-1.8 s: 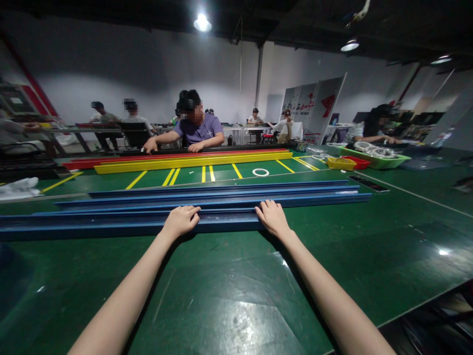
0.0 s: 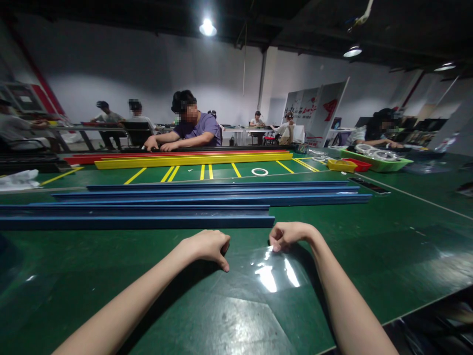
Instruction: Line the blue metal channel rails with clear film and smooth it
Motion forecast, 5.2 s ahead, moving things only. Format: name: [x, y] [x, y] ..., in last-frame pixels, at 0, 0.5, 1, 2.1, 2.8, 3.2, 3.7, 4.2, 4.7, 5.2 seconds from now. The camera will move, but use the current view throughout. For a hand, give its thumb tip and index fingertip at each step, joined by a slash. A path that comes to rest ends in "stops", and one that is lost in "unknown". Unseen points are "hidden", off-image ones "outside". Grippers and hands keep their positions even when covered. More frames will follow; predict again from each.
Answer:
clear plastic film strip: [222, 276] [217, 251] [211, 238] [193, 207] [186, 211] [184, 213] [179, 212] [177, 213] stops
left hand: [226, 273]/[224, 254] [229, 240]/[221, 235] [217, 231]/[201, 236] [168, 193]/[161, 199] [169, 195]/[157, 197] [169, 195]/[164, 200] [223, 211]/[225, 208] [221, 215]/[224, 207] [219, 214]/[213, 209] [211, 209]/[201, 204]
right hand: [275, 253]/[276, 252] [272, 226]/[272, 230] [282, 208]/[277, 210] [279, 203]/[277, 204] [273, 201]/[273, 203] [270, 201]/[269, 204] [259, 202]/[259, 206] [266, 196]/[267, 199] [254, 207]/[256, 211] [240, 212]/[243, 207]

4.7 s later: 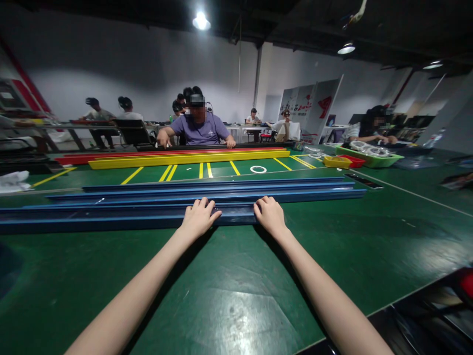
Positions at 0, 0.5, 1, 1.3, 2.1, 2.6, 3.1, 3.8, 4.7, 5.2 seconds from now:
left hand: [221, 212]/[214, 207] [213, 208]/[203, 203] [206, 208]/[198, 203] [198, 207]/[190, 203] [229, 216]/[229, 206] [229, 218]/[228, 207] [228, 217]/[228, 208] [216, 210]/[210, 207] [190, 206]/[182, 202] [211, 206]/[208, 205]
right hand: [255, 204]/[257, 208] [242, 210]/[244, 205] [253, 204]/[255, 207] [262, 206]/[262, 206] [244, 210]/[250, 201] [244, 210]/[250, 201] [244, 210]/[250, 200] [261, 205]/[260, 206] [260, 205]/[260, 205] [256, 207]/[258, 208]

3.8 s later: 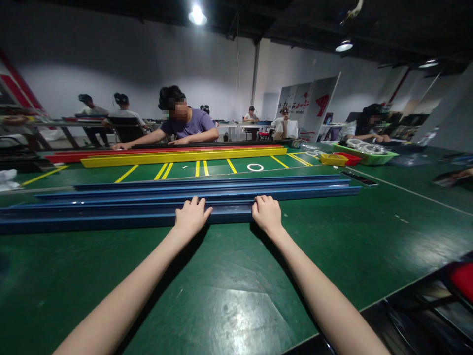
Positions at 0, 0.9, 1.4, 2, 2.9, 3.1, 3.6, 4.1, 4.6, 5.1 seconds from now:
left hand: [211, 208]/[205, 205] [185, 204]/[177, 201] [207, 204]/[204, 204] [213, 211]/[210, 202] [182, 211]/[177, 201] [190, 207]/[188, 201] [224, 215]/[224, 205] [215, 215]/[215, 204] [191, 215]/[194, 204] [209, 208]/[209, 203]
right hand: [257, 203]/[256, 203] [255, 202]/[256, 203] [252, 205]/[254, 205] [246, 204]/[248, 204] [249, 203]/[252, 204] [248, 205]/[252, 206] [245, 207]/[249, 207] [244, 207]/[246, 204] [251, 203]/[253, 201] [247, 206]/[251, 206]

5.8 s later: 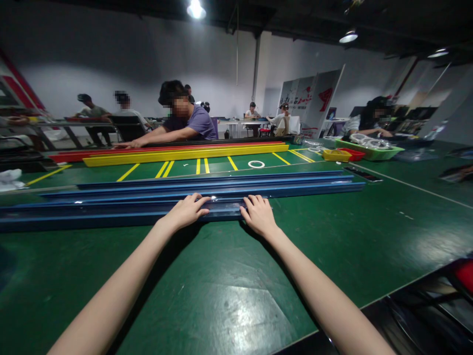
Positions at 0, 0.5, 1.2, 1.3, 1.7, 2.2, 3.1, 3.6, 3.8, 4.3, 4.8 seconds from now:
left hand: [208, 210]/[211, 199] [196, 210]/[200, 200] [194, 204]/[197, 199] [212, 203]/[212, 200] [238, 214]/[238, 205] [240, 216]/[237, 206] [237, 214]/[235, 207] [236, 213]/[234, 209] stops
right hand: [241, 207]/[244, 200] [243, 204]/[246, 198] [261, 192]/[259, 193] [276, 191]/[270, 192] [274, 199]/[269, 202] [272, 197]/[270, 203] [267, 202]/[270, 207] stops

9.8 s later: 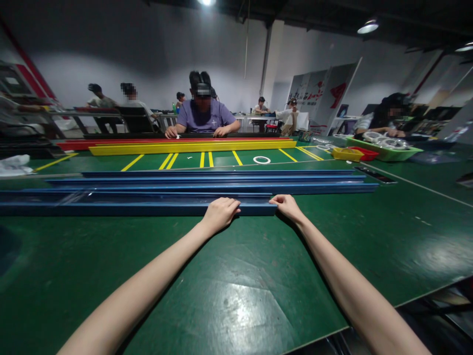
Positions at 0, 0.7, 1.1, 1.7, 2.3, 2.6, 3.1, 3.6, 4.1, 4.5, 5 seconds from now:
clear plastic film strip: [180, 201] [179, 200] [178, 201] [177, 201] [177, 202] [176, 201] [176, 202] [204, 202] [191, 203] [187, 203] [184, 204]
blue metal channel rail: [143, 206] [143, 206] [143, 206] [137, 205] [137, 207] [138, 205] [137, 206] [167, 206] stops
left hand: [240, 210]/[240, 207] [240, 210]/[239, 206] [240, 211]/[236, 205] [240, 210]/[234, 208] [240, 209]/[234, 207] [239, 209]/[232, 207] [241, 211]/[235, 206] [238, 212]/[233, 205] [237, 210]/[230, 208] stops
right hand: [271, 201]/[270, 205] [270, 202]/[270, 206] [271, 201]/[271, 205] [253, 193]/[256, 201] [245, 194]/[250, 202] [241, 194]/[245, 201] [242, 194]/[246, 201] [267, 194]/[271, 202] stops

